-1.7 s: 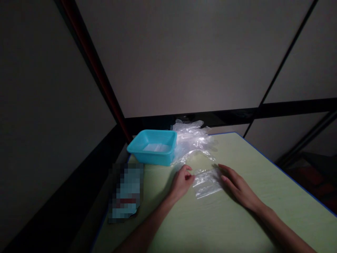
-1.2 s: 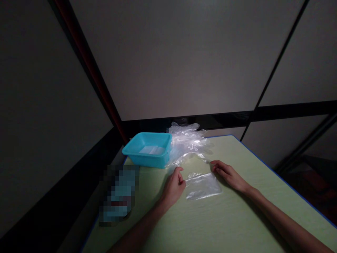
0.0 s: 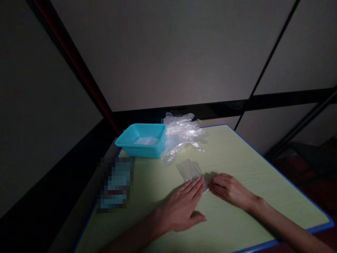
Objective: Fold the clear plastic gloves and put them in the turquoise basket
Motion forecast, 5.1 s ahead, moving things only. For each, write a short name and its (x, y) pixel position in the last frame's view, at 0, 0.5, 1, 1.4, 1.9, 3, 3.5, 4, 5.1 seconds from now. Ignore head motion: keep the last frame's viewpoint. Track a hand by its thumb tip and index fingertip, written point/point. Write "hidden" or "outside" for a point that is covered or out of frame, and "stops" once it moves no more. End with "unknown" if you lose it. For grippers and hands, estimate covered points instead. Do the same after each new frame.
left hand: (207, 221)/(207, 186) (208, 222)/(209, 190) (209, 221)/(207, 186) (208, 221)/(207, 186) (205, 220)/(205, 185) (209, 221)/(210, 188) (209, 221)/(208, 187) (184, 182)/(185, 162) (192, 195)/(194, 189)
right hand: (211, 189)/(211, 190) (218, 188)/(217, 191) (216, 201)/(207, 190) (216, 202)/(206, 191) (217, 200)/(208, 190) (216, 198)/(207, 189) (216, 200)/(206, 188) (217, 197)/(208, 189) (206, 177)/(205, 180)

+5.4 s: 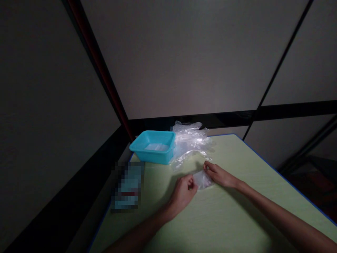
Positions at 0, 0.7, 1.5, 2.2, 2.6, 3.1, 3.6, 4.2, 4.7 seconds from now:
left hand: (195, 186)/(196, 187) (193, 181)/(189, 168) (206, 200)/(203, 177) (208, 209)/(201, 178) (204, 212)/(203, 181) (195, 200)/(196, 174) (194, 198)/(197, 176) (195, 192)/(198, 185) (198, 183)/(195, 185)
right hand: (204, 170)/(205, 173) (205, 186)/(200, 172) (201, 202)/(196, 174) (202, 202)/(196, 176) (202, 201)/(197, 176) (214, 190)/(208, 187) (209, 186)/(205, 186) (210, 183)/(207, 185) (205, 179)/(208, 171)

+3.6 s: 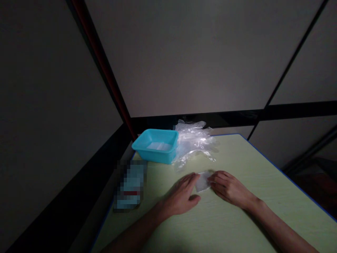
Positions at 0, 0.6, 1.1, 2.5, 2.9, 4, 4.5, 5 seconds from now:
clear plastic glove: (204, 181) (205, 183) (206, 186) (201, 180) (203, 182) (201, 183) (188, 139) (162, 133)
left hand: (198, 199)/(200, 176) (199, 194)/(202, 187) (202, 185)/(198, 186) (199, 179)/(197, 180) (200, 183)/(199, 183) (195, 177)/(191, 182) (179, 167)/(181, 155) (179, 168)/(179, 158)
right hand: (213, 187)/(209, 188) (214, 185)/(211, 186) (209, 181)/(212, 172) (213, 179)/(213, 178) (211, 180)/(214, 178) (207, 188)/(201, 179) (194, 140)/(191, 135) (167, 132)/(159, 127)

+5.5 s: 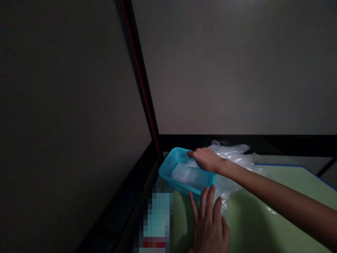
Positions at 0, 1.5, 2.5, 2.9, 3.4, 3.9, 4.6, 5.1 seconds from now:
clear plastic glove: hidden hidden (235, 171) (251, 177) outside (267, 251) (265, 238) outside
left hand: (220, 216)/(223, 201) (226, 216)/(224, 200) (216, 208)/(218, 189) (215, 211)/(220, 191) (219, 215)/(228, 207) (226, 217)/(230, 202) (223, 216)/(233, 214) (230, 223)/(239, 227)
right hand: (198, 160)/(189, 158) (204, 168)/(195, 160) (233, 172)/(228, 165) (260, 153)/(257, 151) unknown

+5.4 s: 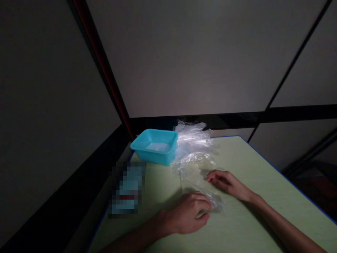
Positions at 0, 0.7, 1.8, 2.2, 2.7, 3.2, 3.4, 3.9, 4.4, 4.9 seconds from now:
clear plastic glove: (199, 186) (201, 188) (199, 182) (197, 181) (201, 182) (203, 192) (200, 198) (195, 204) (202, 210) (203, 217)
left hand: (207, 214)/(218, 211) (193, 222)/(205, 222) (200, 202)/(201, 209) (199, 200)/(200, 209) (204, 215)/(208, 216) outside/(225, 223) outside/(211, 230) (225, 222)/(225, 199) (199, 225)/(199, 200) (186, 237)/(192, 205)
right hand: (213, 180)/(208, 182) (218, 175)/(212, 175) (213, 204)/(211, 200) (218, 195)/(216, 199) (239, 170)/(233, 172) (238, 171)/(231, 171) (237, 185)/(229, 182) (223, 228)/(224, 200) (220, 233)/(226, 202) (224, 246)/(226, 213)

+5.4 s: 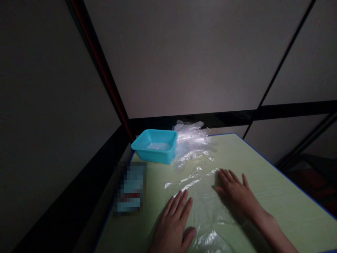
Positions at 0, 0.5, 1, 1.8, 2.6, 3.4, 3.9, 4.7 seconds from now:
clear plastic glove: (205, 205) (206, 206) (208, 205) (204, 204) (209, 203) (204, 199) (202, 199) (205, 199)
left hand: (190, 232)/(195, 201) (191, 232)/(194, 198) (209, 197)/(202, 178) unknown
right hand: (215, 189)/(216, 174) (205, 184)/(196, 169) (206, 183)/(197, 170) (210, 178)/(203, 164) (211, 178)/(203, 165) (210, 175)/(202, 162) (221, 185)/(215, 166) (219, 187)/(212, 171)

